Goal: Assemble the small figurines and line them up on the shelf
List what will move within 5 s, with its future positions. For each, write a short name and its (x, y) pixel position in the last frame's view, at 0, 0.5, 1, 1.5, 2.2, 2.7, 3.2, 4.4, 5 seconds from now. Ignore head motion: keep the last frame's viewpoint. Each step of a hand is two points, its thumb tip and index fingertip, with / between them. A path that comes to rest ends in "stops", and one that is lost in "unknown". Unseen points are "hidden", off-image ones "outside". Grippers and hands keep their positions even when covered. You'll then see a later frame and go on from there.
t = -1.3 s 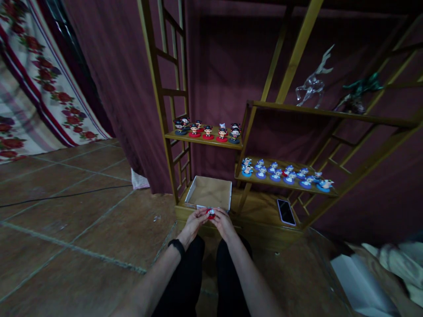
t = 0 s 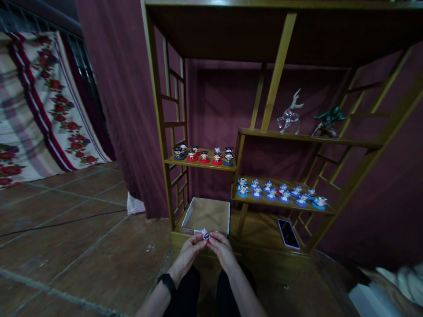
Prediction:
small white figurine with red base: (206, 237) (210, 225) (212, 215) (215, 201) (217, 225) (212, 226) (205, 226) (211, 220) (210, 219)
left hand: (206, 242)/(207, 235) (210, 229)/(211, 226) (208, 216)/(212, 216) (217, 208)/(215, 200) (217, 233)/(219, 223) (211, 232)/(214, 225) (206, 233)/(206, 227) (211, 223)/(211, 218) (208, 222)/(209, 218)
right hand: (212, 239)/(212, 235) (214, 232)/(214, 228) (217, 220)/(216, 216) (223, 209)/(222, 203) (218, 228)/(218, 223) (213, 229)/(213, 224) (205, 227)/(207, 225) (212, 220)/(212, 219) (212, 215)/(212, 215)

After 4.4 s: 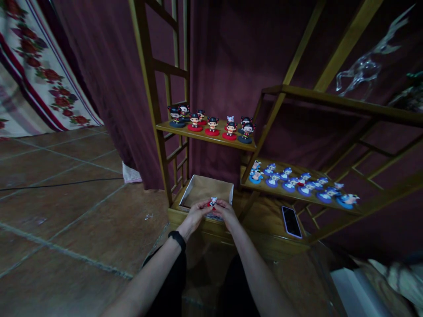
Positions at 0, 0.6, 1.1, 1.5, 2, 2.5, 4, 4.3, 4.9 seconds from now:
right hand: (214, 205)/(215, 203) (216, 199)/(214, 198) (217, 200)/(216, 199) (215, 201)/(215, 199) (214, 202)/(213, 197) (215, 201)/(214, 196) (213, 202)/(214, 198) (219, 198)/(217, 196) (219, 198)/(216, 198)

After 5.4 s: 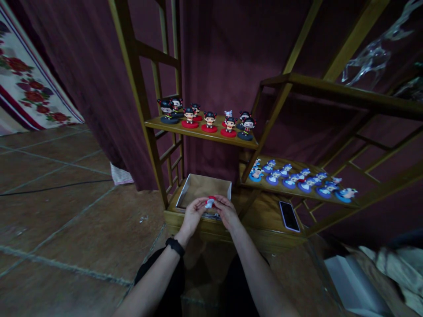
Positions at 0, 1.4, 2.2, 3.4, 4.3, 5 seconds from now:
small white figurine with red base: (210, 203) (210, 208) (211, 214) (210, 207) (208, 208) (209, 215)
left hand: (210, 206)/(209, 200) (211, 208)/(211, 203) (212, 212)/(213, 208) (212, 208)/(213, 205) (209, 210)/(210, 207) (210, 224)/(210, 214)
right hand: (216, 202)/(216, 197) (213, 207)/(213, 205) (212, 208)/(212, 206) (214, 207)/(214, 205) (212, 211)/(213, 207) (214, 220)/(213, 215)

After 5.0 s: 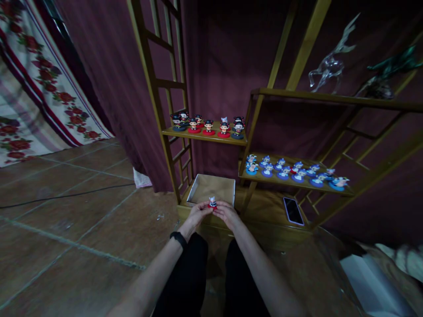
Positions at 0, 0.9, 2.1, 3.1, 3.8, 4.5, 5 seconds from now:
small white figurine with red base: (213, 203) (208, 211) (210, 212) (215, 213) (215, 215) (220, 214) (223, 215)
left hand: (213, 210)/(213, 203) (209, 218)/(208, 211) (210, 219)/(208, 211) (217, 221)/(214, 214) (218, 221)/(217, 215) (213, 224)/(220, 216) (216, 224)/(223, 216)
right hand: (217, 207)/(216, 203) (209, 216)/(209, 212) (211, 220)/(212, 212) (217, 217)/(218, 216) (216, 216)/(220, 214) (217, 219)/(218, 213) (220, 219)/(221, 213)

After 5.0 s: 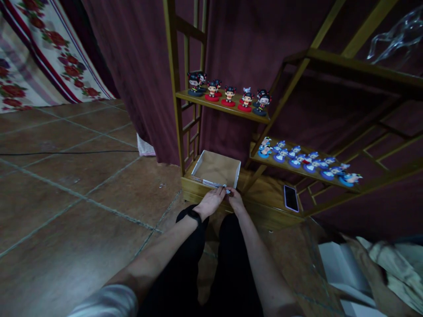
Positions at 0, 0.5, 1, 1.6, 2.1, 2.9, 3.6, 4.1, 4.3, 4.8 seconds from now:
left hand: (220, 198)/(227, 192) (220, 195)/(222, 192) (222, 196)/(223, 192) (221, 195)/(223, 191) (222, 195)/(225, 191) (220, 191)/(220, 192) stops

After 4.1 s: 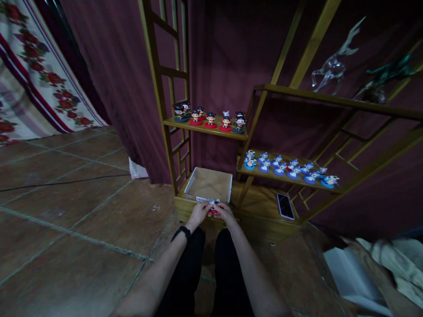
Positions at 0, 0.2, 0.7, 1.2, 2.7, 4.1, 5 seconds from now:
left hand: (214, 205)/(214, 209) (214, 205)/(214, 209) (215, 208)/(214, 211) (215, 209)/(216, 207) (213, 210)/(213, 209) (214, 214)/(216, 207) (215, 215)/(221, 210)

